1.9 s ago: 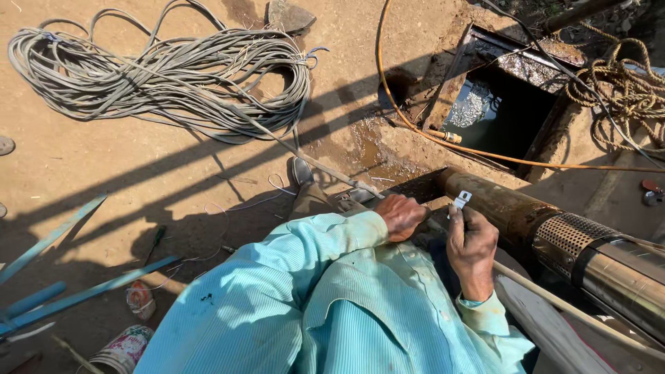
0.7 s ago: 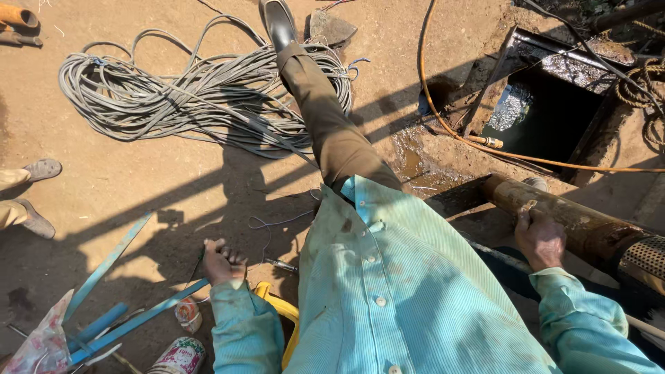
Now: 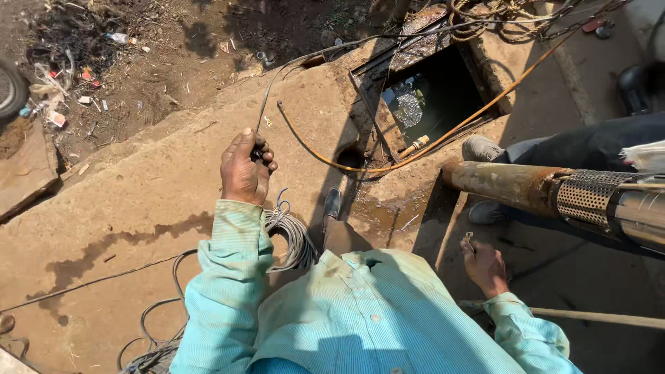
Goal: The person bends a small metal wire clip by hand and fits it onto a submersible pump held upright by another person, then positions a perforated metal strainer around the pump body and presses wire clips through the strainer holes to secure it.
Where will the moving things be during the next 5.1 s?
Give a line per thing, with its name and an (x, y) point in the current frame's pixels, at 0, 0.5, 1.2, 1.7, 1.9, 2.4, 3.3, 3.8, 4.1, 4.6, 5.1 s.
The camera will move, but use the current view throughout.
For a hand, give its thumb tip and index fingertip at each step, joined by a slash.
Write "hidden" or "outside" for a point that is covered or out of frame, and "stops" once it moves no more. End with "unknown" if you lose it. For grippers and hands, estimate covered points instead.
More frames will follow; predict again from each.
small metal saddle clip: (469, 240) (455, 252) (475, 183) (496, 232) (511, 238) (557, 219) (535, 285) (537, 255) (524, 238) (527, 224) (543, 201)
small metal saddle clip: (258, 152) (374, 95) hidden hidden hidden hidden (500, 265) (490, 243) (478, 228) hidden hidden
left hand: (247, 132)/(256, 140) (363, 105)/(384, 83) (452, 104)/(457, 107) (491, 194)/(491, 200) (503, 194)/(499, 200) (534, 158)/(547, 174) (539, 238)/(555, 261) (504, 236)/(516, 238) (489, 221)/(510, 221) (558, 197)/(551, 195) (563, 196)/(563, 193)
right hand: (460, 240)/(462, 241) (453, 243)/(448, 244) (463, 186)/(464, 186) (484, 234)/(482, 233) (503, 243)/(500, 238) (537, 229)/(527, 221) (517, 289)/(527, 282) (520, 265)/(533, 253) (508, 248)/(518, 236) (517, 238)/(515, 229) (525, 206)/(529, 207)

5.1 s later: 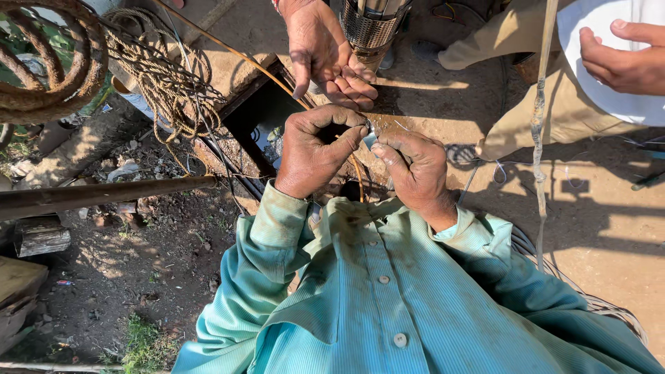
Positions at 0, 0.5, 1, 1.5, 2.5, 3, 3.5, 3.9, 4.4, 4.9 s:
small metal saddle clip: (370, 138) (370, 61) outside outside outside outside outside outside outside outside
small silver screw: (368, 128) (368, 46) outside outside outside outside outside outside outside outside
left hand: (363, 129)/(360, 127) (360, 49)/(365, 42) outside outside outside outside outside outside outside outside
right hand: (377, 149)/(377, 142) (385, 71)/(387, 58) outside outside outside outside outside outside outside outside

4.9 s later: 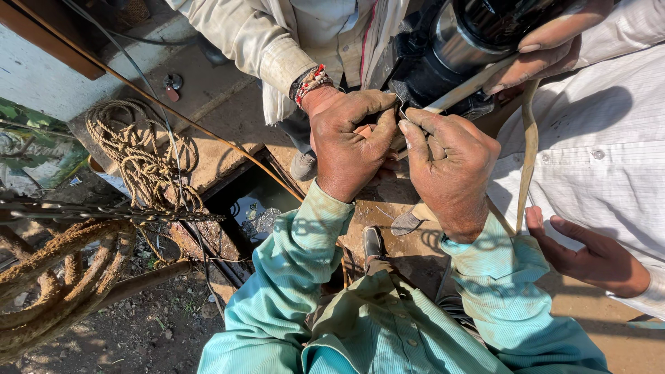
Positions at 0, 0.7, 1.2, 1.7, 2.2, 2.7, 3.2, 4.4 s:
left hand: (390, 108)/(390, 98) (390, 111)/(389, 99) (393, 102)/(392, 101) (391, 107)/(392, 102) (393, 101)/(395, 100) (388, 104)/(391, 105) (393, 95)/(390, 89) (388, 96)/(387, 90)
right hand: (402, 124)/(412, 110) (405, 122)/(414, 108) (404, 121)/(411, 109) (404, 124)/(414, 110) (405, 119)/(414, 105) (404, 120)/(414, 102) (405, 122)/(415, 102) (410, 128)/(426, 117)

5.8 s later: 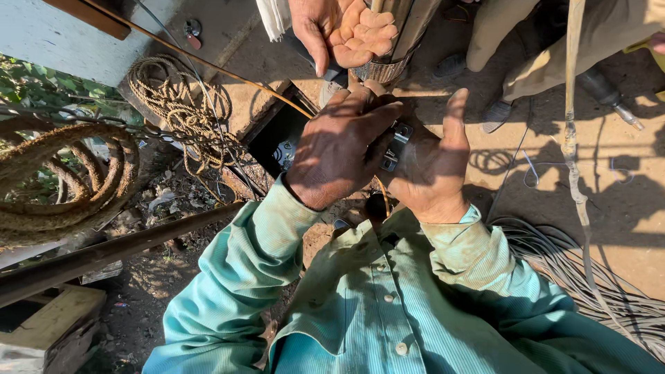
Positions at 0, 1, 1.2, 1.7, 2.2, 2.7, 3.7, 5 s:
small metal saddle clip: (398, 138) (414, 133) (425, 133) (395, 161) (366, 221) (389, 204) (425, 177) (423, 187)
small metal saddle clip: (391, 159) (399, 150) (413, 148) (374, 185) hidden hidden hidden hidden
right hand: (466, 91)/(380, 91) (465, 82)/(385, 79) (479, 83)/(401, 79) (454, 113)/(374, 96) (389, 177)/(322, 184) (418, 185)/(400, 189) (437, 141)/(418, 148) (426, 158)/(423, 164)

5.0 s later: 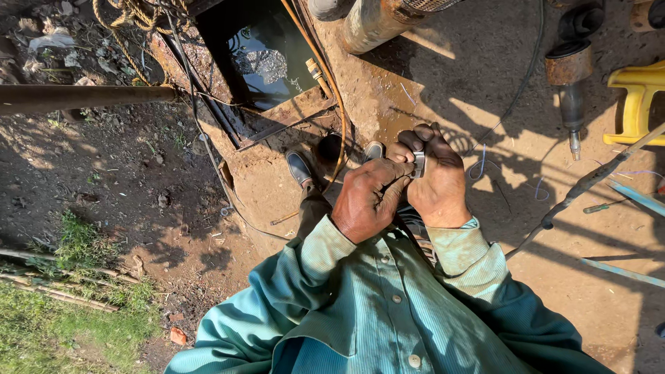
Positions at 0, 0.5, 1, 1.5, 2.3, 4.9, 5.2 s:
small metal saddle clip: (419, 164) (420, 160) (415, 156) (373, 160) (483, 92) hidden outside
left hand: (405, 182)/(411, 167) (404, 181)/(405, 166) (401, 161)/(401, 151) (362, 149)/(364, 152) (342, 166)/(350, 160) (319, 16)/(326, 9) outside
right hand: (437, 132)/(430, 138) (442, 121)/(432, 132) (438, 130)/(421, 136) (382, 169)/(381, 168) (488, 110)/(484, 109) outside outside

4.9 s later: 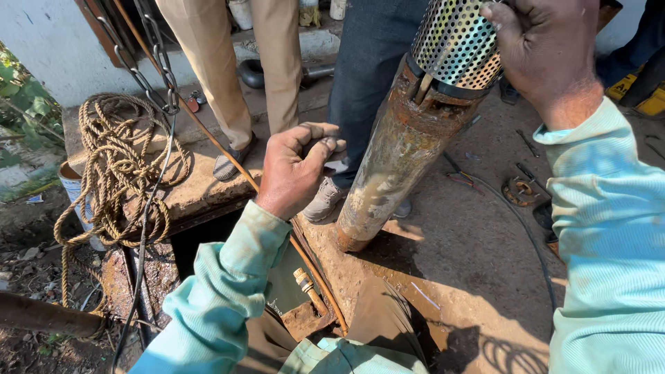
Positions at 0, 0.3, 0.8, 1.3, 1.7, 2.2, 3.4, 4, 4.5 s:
left hand: (330, 140)/(338, 137) (414, 8)/(418, 12) outside outside outside outside outside outside outside
right hand: outside/(499, 6) outside outside outside outside (459, 6)/outside (467, 9)/(464, 16) (474, 3)/(472, 19) (478, 6)/(476, 16)

